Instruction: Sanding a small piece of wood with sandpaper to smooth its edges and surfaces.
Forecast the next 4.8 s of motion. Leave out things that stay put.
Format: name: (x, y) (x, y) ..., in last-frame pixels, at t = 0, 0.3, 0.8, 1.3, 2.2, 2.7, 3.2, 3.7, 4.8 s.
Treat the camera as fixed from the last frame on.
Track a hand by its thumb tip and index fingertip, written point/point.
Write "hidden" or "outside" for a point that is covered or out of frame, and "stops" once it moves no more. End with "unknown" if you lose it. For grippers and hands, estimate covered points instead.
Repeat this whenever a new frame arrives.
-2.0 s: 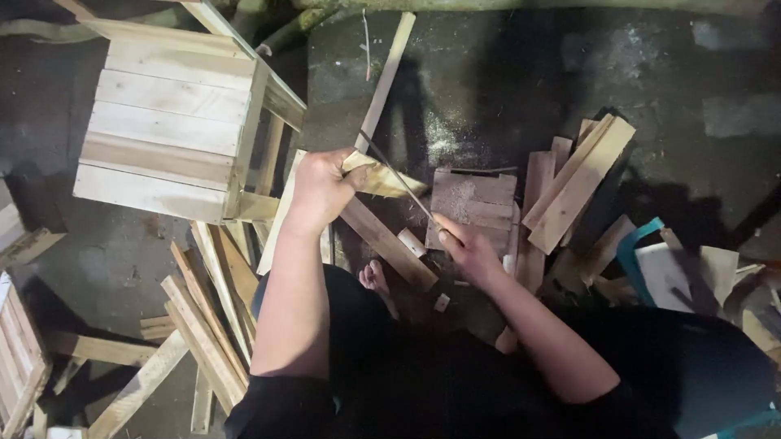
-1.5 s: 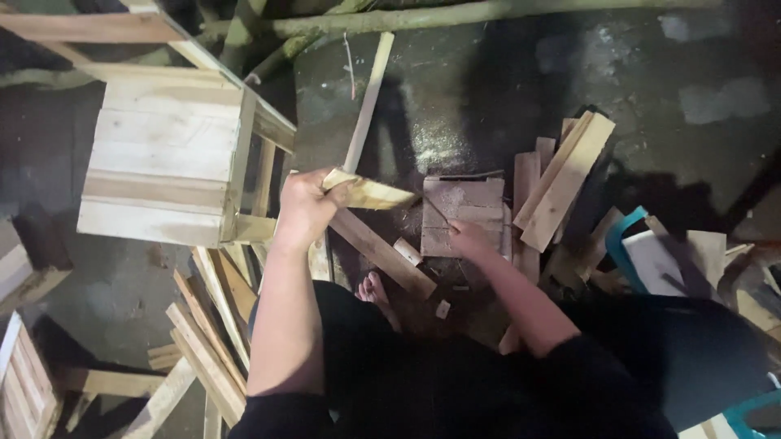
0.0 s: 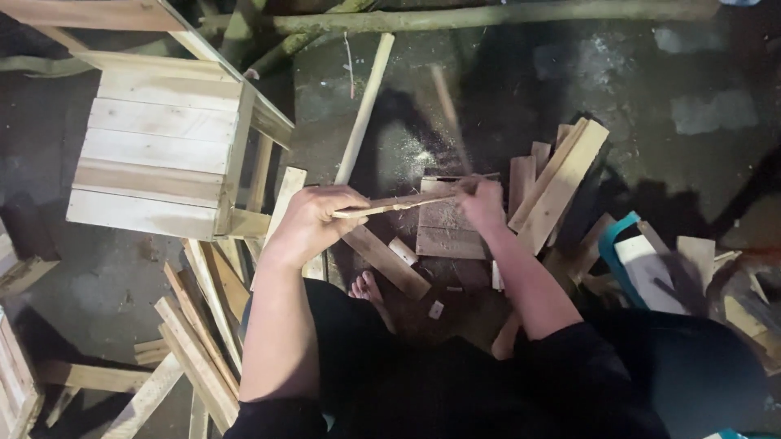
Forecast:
long metal hand file: (454, 127) (530, 157) (396, 220) (390, 216) (461, 185) (440, 200) (432, 153) (412, 119) (412, 195)
left hand: (360, 218)/(368, 217) (357, 215)/(361, 212) (374, 216)/(351, 214) (367, 216)/(343, 216) (361, 216)/(358, 214) (361, 209)/(356, 213) (367, 209)/(363, 216) (365, 202)/(358, 214) (357, 197)/(347, 194)
right hand: (454, 193)/(455, 190) (514, 202)/(534, 207) (452, 272)/(442, 259) (444, 264)/(436, 244) (487, 236)/(486, 230) (456, 261)/(454, 239) (427, 224)/(439, 238) (411, 194)/(413, 194) (449, 255)/(442, 234)

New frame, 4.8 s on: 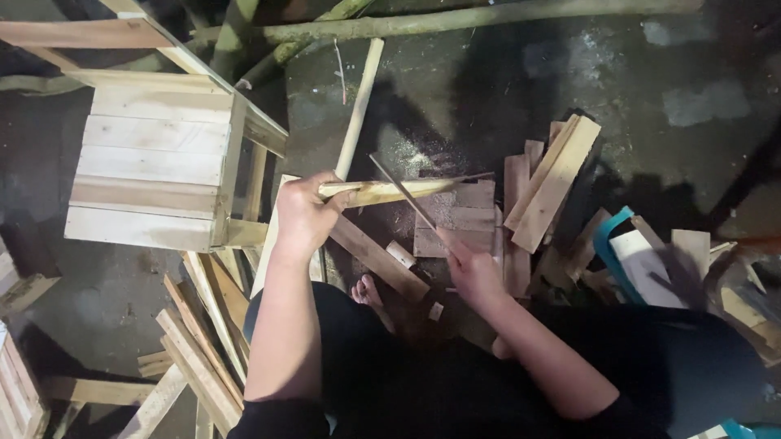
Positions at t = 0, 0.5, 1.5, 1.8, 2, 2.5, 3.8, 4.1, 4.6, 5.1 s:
thin pale wooden slat: (390, 191) (387, 190) (384, 191) (382, 193) (383, 191) (389, 193) (390, 195) (389, 193) (388, 204) (381, 204)
long metal hand file: (408, 198) (418, 188) (381, 206) (451, 185) (439, 198) (451, 182) (438, 209) (469, 187) (447, 148) (415, 164)
left hand: (351, 200)/(342, 198) (343, 198)/(335, 192) (345, 195)/(330, 191) (340, 200)/(326, 192) (338, 194)/(324, 191) (346, 202)/(334, 200) (348, 204)/(333, 206) (339, 205)/(329, 209) (360, 212)/(351, 217) (356, 207)/(349, 207)
right hand: (446, 256)/(438, 235) (454, 254)/(450, 240) (417, 272)/(408, 245) (466, 228)/(460, 208) (454, 247)/(448, 225) (467, 223)/(466, 201) (446, 263)/(450, 260) (477, 221)/(480, 211) (451, 202)/(458, 194) (446, 204)/(453, 198)

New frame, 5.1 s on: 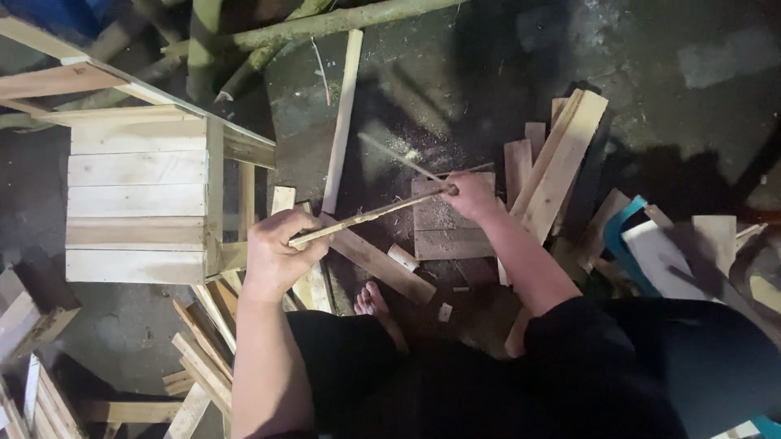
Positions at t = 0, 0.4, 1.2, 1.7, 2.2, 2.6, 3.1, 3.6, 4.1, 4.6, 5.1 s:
long metal hand file: (406, 162) (441, 134) (386, 206) (449, 186) (398, 208) (457, 169) (444, 186) (425, 209) (459, 172) (445, 204) (439, 189)
left hand: (329, 233)/(321, 234) (337, 235)/(332, 239) (308, 215)/(299, 217) (307, 219)/(298, 222) (310, 219)/(301, 223) (307, 221)/(297, 225) (314, 221)/(305, 224) (319, 223)/(307, 229) (318, 231)/(305, 239) (332, 228)/(316, 239) (324, 227)/(306, 234)
right hand: (444, 200)/(450, 193) (456, 200)/(460, 204) (422, 258)/(421, 245) (467, 231)/(458, 206) (447, 262)/(432, 240) (481, 213)/(470, 194) (454, 238)/(457, 206) (461, 257)/(457, 248) (481, 212)/(474, 199) (475, 255)/(468, 243) (467, 240)/(462, 219)

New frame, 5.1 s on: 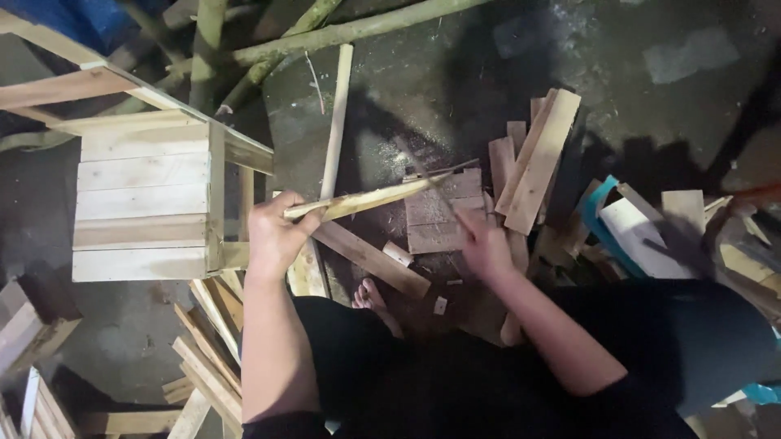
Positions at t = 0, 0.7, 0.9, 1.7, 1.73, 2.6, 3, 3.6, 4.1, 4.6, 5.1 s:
thin pale wooden slat: (367, 199) (365, 196) (375, 194) (370, 199) (368, 197) (356, 182) (359, 183) (334, 178) (359, 175) (349, 181) (347, 193)
long metal hand file: (430, 180) (361, 213) (356, 181) (383, 184) (385, 175) (389, 166) (313, 154) (422, 182) (329, 160) (373, 181) (406, 160)
left hand: (321, 213)/(305, 219) (321, 204)/(308, 206) (331, 206)/(322, 207) (331, 212)/(324, 215) (330, 211)/(323, 212) (312, 170)/(315, 166) (301, 170)/(312, 166) (252, 171)/(265, 165) (283, 164)/(296, 163) (293, 175)/(302, 177) (286, 184)/(301, 182)
right hand: (457, 228)/(452, 209) (412, 269)/(397, 247) (395, 237)/(383, 214) (420, 238)/(414, 226) (422, 228)/(417, 215) (430, 232)/(425, 212) (377, 226)/(367, 198) (442, 224)/(438, 207) (392, 225)/(378, 200) (406, 230)/(397, 210) (448, 226)/(441, 206)

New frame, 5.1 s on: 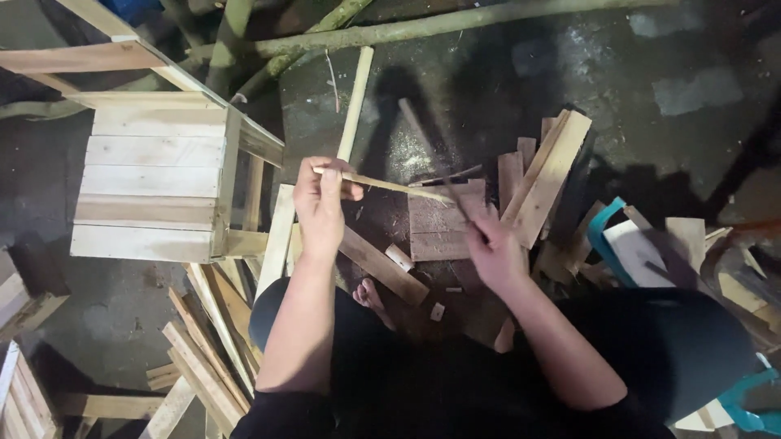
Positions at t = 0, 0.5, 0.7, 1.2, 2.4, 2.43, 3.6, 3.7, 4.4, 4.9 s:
thin pale wooden slat: (383, 184) (376, 180) (375, 181) (383, 174) (379, 191) (380, 191) (378, 189) (384, 187) (365, 192) (371, 189)
long metal hand file: (436, 161) (426, 190) (463, 206) (349, 167) (435, 147) (431, 145) (441, 158) (416, 141) (471, 124) (374, 197)
left hand: (327, 167)/(338, 168) (306, 162)/(319, 161) (301, 158)/(318, 162) (315, 153)/(326, 168) (344, 182)/(340, 188) (343, 182)/(340, 187) (347, 181)/(342, 180) (355, 180)/(345, 178) (338, 190)/(330, 187) (339, 186)/(330, 185)
right hand: (470, 230)/(465, 209) (448, 247)/(443, 226) (480, 239)/(497, 202) (404, 238)/(391, 207) (444, 200)/(459, 208) (440, 200)/(451, 203) (454, 213)/(465, 200) (431, 196)/(440, 202) (488, 178)/(492, 157) (419, 255)/(406, 232)

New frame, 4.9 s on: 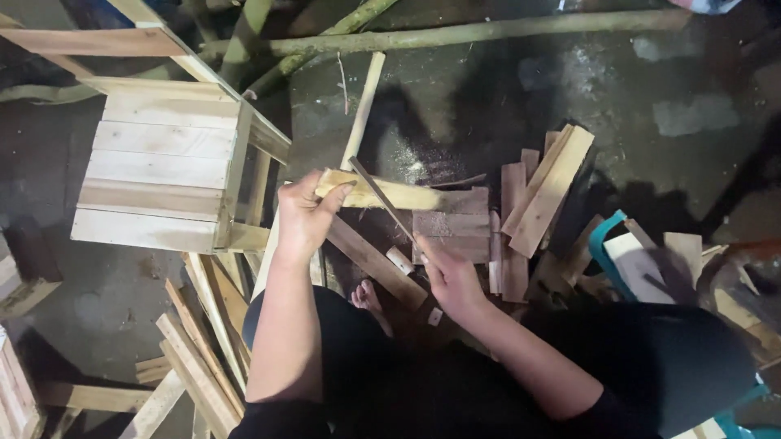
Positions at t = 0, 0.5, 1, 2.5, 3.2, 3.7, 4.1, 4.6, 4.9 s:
thin pale wooden slat: (383, 194) (384, 199) (392, 198) (395, 201) (392, 199) (401, 200) (397, 197) (396, 193) (399, 189)
long metal hand file: (384, 201) (451, 196) (388, 196) (452, 191) (460, 213) (396, 199) (420, 197) (465, 190) (381, 207)
left hand: (351, 189)/(344, 188) (349, 196)/(338, 199) (355, 198)/(347, 199) (357, 206)/(351, 200) (351, 202)/(344, 193) (360, 205)/(356, 195) (354, 200)/(350, 193) (348, 191)/(342, 184) (355, 183)/(351, 179)
right hand: (426, 262)/(415, 238) (469, 236)/(468, 223) (430, 255)/(417, 226) (472, 237)/(471, 226) (474, 257)/(470, 237) (440, 253)/(431, 226) (454, 264)/(445, 245) (477, 233)/(476, 215) (432, 273)/(419, 243)

